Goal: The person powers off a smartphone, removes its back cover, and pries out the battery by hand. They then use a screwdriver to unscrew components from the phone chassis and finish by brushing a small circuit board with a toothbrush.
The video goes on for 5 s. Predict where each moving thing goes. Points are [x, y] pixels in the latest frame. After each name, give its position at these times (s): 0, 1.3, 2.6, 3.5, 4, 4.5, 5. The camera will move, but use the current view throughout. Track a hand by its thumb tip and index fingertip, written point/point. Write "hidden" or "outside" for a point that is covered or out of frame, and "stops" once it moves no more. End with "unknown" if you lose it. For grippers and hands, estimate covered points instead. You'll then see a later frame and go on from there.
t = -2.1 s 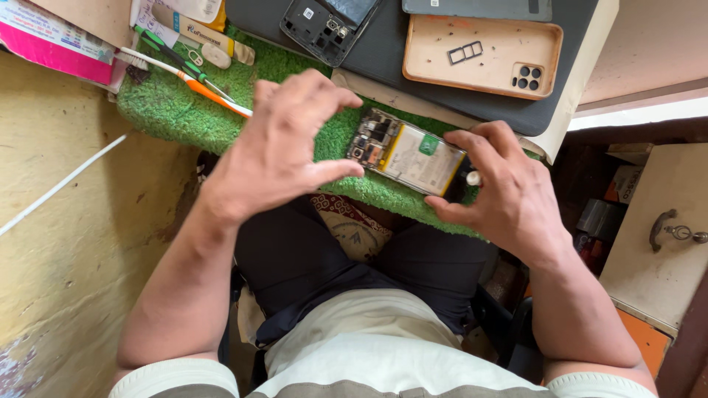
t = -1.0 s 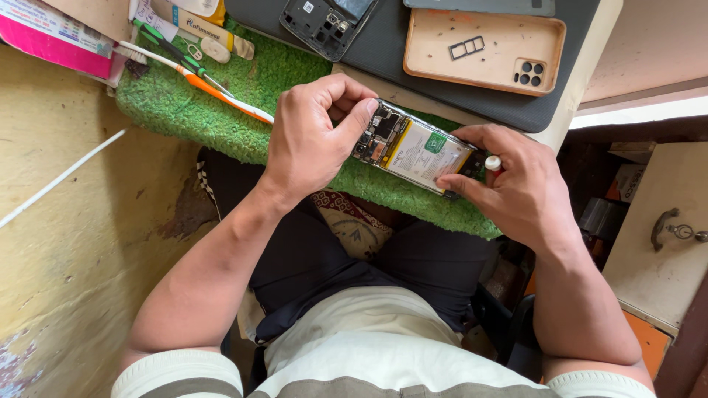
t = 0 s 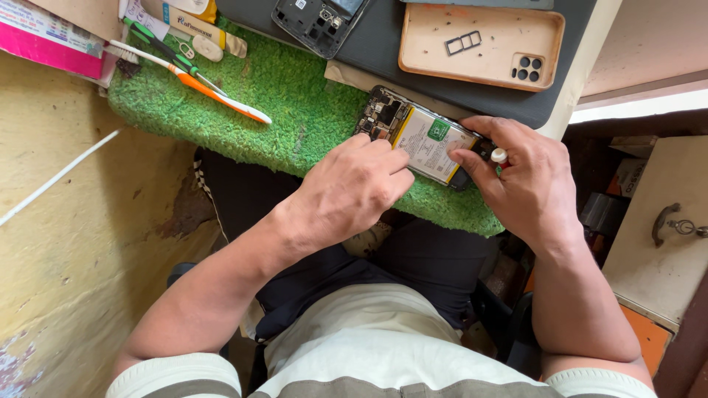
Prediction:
opened smartphone chassis: [421, 137] [411, 137] [412, 138] [417, 144] [411, 138] [399, 141] [398, 151]
white and yellow phone battery: [433, 144] [421, 142] [423, 144] [426, 148] [423, 150] [411, 154] [410, 164]
red screwdriver with white cap: [499, 160] [479, 161] [484, 164] [510, 156] [517, 163] [498, 164] [474, 170]
black inner phone cover with foil: [321, 18] [321, 18] [312, 6] outside stops
small black speaker module: hidden hidden hidden hidden [458, 190] [438, 192] [430, 204]
left hand: [393, 187]/[389, 192] [328, 60]/outside [323, 54]/outside [381, 95]/[360, 42] [392, 181]/[388, 56] [404, 193]/[423, 100] [405, 203]/[426, 116]
right hand: [452, 151]/[467, 120] [445, 153]/[458, 123] [447, 156]/[461, 126] [462, 150]/[460, 129] [470, 153]/[457, 138] [440, 162]/[454, 132] [428, 158]/[441, 137]

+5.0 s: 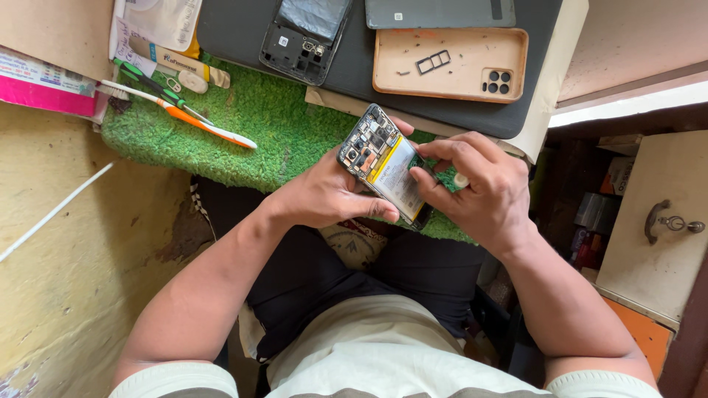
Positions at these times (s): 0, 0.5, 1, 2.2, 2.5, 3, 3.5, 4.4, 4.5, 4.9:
opened smartphone chassis: [386, 166] [387, 167] [395, 165] [384, 167] [384, 165] [385, 165] [384, 167] [381, 166] [381, 165] [372, 158]
white and yellow phone battery: [398, 178] [399, 180] [395, 179] [382, 184] [382, 183] [384, 183] [385, 185] [386, 183] [385, 183] [419, 175]
red screwdriver with white cap: [461, 180] [461, 176] [454, 181] [432, 178] [432, 178] [435, 179] [436, 181] [433, 181] [434, 181] [479, 164]
small black speaker module: [420, 216] [422, 218] hidden [367, 226] [367, 226] [367, 227] [368, 229] [367, 229] [367, 228] [363, 221]
left hand: [395, 216]/[410, 131] [394, 218]/[408, 133] [399, 198]/[413, 125] [371, 144]/[413, 157] [366, 139]/[414, 158] [368, 139]/[416, 160] [362, 137]/[416, 163] [363, 140]/[413, 164] [360, 140]/[412, 160] [340, 124]/[409, 135]
right hand: [415, 171]/[426, 150] [410, 181]/[424, 154] [415, 175]/[422, 176] [402, 174]/[417, 190] [403, 176]/[417, 192] [407, 179]/[417, 192] [406, 183]/[416, 194] [404, 178]/[417, 193] [409, 180]/[420, 195] [441, 166]/[458, 176]

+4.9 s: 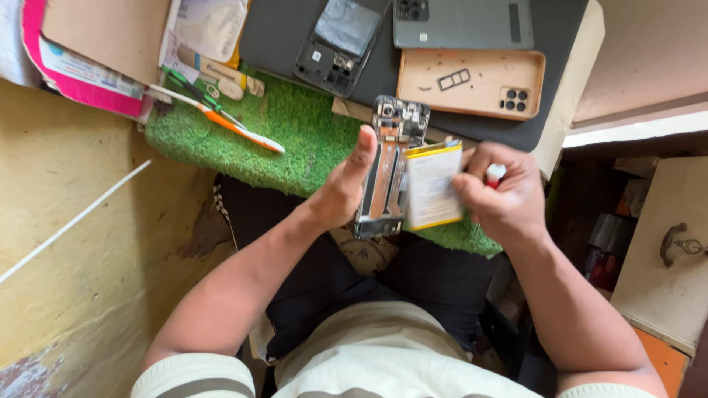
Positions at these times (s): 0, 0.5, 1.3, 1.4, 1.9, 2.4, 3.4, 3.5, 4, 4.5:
opened smartphone chassis: [389, 167] [386, 159] [381, 153] [378, 157] [384, 165] [383, 167] [393, 189] [388, 177] [403, 170] [418, 166]
white and yellow phone battery: [434, 186] [475, 158] [445, 177] [445, 177] [465, 168] [458, 154] [447, 171] [463, 169] [457, 176] [457, 176]
red screwdriver with white cap: [493, 178] [539, 188] [534, 180] [533, 179] [530, 174] [515, 173] [511, 169] [522, 166] [491, 198] [502, 183]
small black speaker module: [378, 228] [382, 220] [373, 209] [375, 211] [381, 220] [379, 223] [383, 234] [381, 227] [421, 226] [432, 227]
left hand: [361, 134]/[426, 148] [353, 124]/[420, 124] [368, 123]/[385, 118] [366, 130]/[366, 108] [391, 161]/[401, 139] [390, 157]/[397, 137] [404, 170]/[410, 165] [380, 161]/[400, 151] [388, 157]/[401, 116] [384, 151]/[409, 111]
right hand: [456, 178]/[473, 189] [492, 169]/[503, 148] [442, 213]/[449, 167] [443, 203]/[443, 170] [480, 168]/[487, 161] [477, 157]/[471, 145] [466, 156]/[465, 156] [477, 151]/[477, 147] [439, 199]/[456, 165] [453, 178]/[455, 156]

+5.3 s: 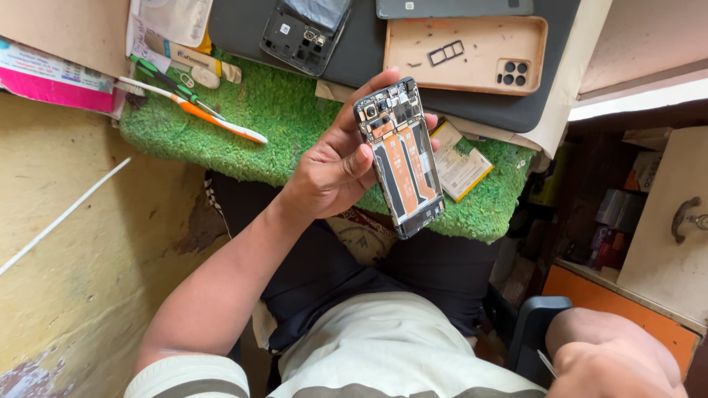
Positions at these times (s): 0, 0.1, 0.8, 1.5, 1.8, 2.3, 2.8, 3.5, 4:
opened smartphone chassis: [399, 158] [400, 158] [394, 152] [382, 137] [378, 138] [370, 139] [371, 150] stops
red screwdriver with white cap: hidden hidden hidden [469, 154] [486, 151] [518, 146] [552, 140] [533, 145] [490, 146]
small black speaker module: [421, 219] [421, 219] [409, 217] [388, 199] [394, 204] [424, 163] stops
left hand: [365, 151]/[388, 78] [364, 149]/[390, 77] [354, 134]/[384, 70] [338, 128]/[373, 66] [335, 127]/[357, 56] [345, 163]/[335, 87] [349, 181]/[351, 99] outside/[446, 394] [434, 222]/[421, 176]
right hand: outside outside/[633, 389] [569, 272]/[599, 276] [460, 158]/[449, 128] [478, 142]/[464, 121] [445, 175]/[470, 124] [539, 146]/[530, 107] [523, 142]/[541, 127] [499, 142]/[520, 131]

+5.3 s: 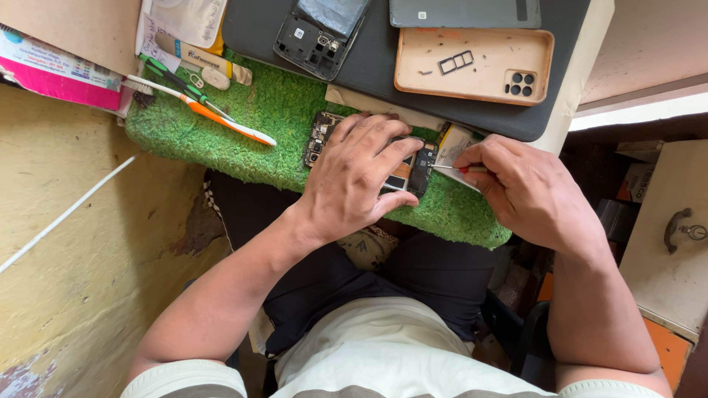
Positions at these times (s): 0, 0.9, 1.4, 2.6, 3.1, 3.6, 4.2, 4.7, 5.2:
red screwdriver with white cap: [469, 169] [465, 175] [466, 166] [462, 165] [482, 156] [513, 145] [485, 191] [492, 167] [500, 168]
small black speaker module: [421, 170] [423, 170] [423, 169] [421, 174] [410, 184] [421, 179] [435, 187] [466, 135] [466, 135]
left hand: [414, 204]/[415, 140] [416, 203]/[416, 141] [416, 203]/[416, 141] [418, 202]/[433, 151] [410, 193]/[411, 175] [401, 189]/[400, 187] [414, 196]/[410, 188] [389, 198]/[386, 138] [352, 196]/[357, 114]
right hand: [471, 175]/[468, 161] [469, 185]/[461, 167] [470, 170]/[458, 159] [463, 170]/[453, 158] [480, 160]/[472, 143] [501, 148]/[510, 136] [447, 216]/[453, 181] [477, 169]/[489, 160] [467, 170]/[494, 165]

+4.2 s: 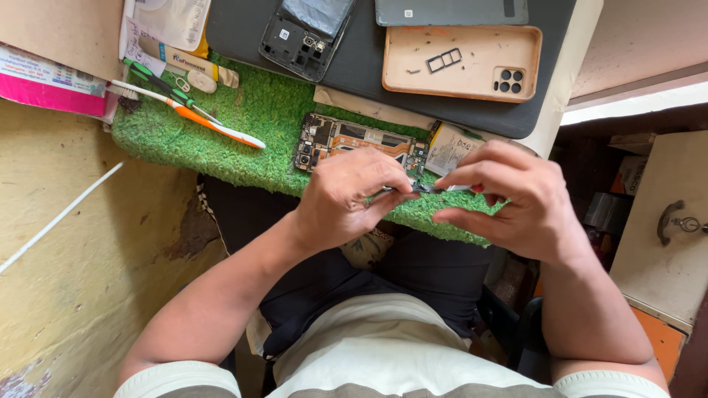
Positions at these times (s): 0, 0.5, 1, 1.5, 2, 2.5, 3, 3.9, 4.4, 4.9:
opened smartphone chassis: [361, 148] [368, 155] [365, 154] [368, 159] [369, 153] [365, 130] [362, 126] [362, 132] [375, 141] [362, 130]
red screwdriver with white cap: [478, 188] [486, 164] [493, 165] [479, 166] [453, 172] [466, 180] [456, 189] [460, 178] [445, 181] [468, 170]
small black speaker module: [426, 187] [456, 134] stops
left hand: [407, 195]/[403, 187] [382, 198]/[378, 138] [345, 197]/[348, 114] [345, 196]/[355, 118] [349, 187]/[353, 120] [364, 188]/[326, 45] [387, 200]/[372, 76] [394, 185]/[386, 103] [399, 192]/[407, 126] [394, 184]/[386, 95]
right hand: [441, 214]/[446, 179] [471, 166]/[482, 157] [461, 167]/[487, 162] [445, 183]/[460, 147] [412, 210]/[440, 138] [404, 206]/[453, 141] [395, 212]/[443, 155] [427, 172]/[434, 164] [429, 174]/[437, 166] [436, 174]/[436, 167]

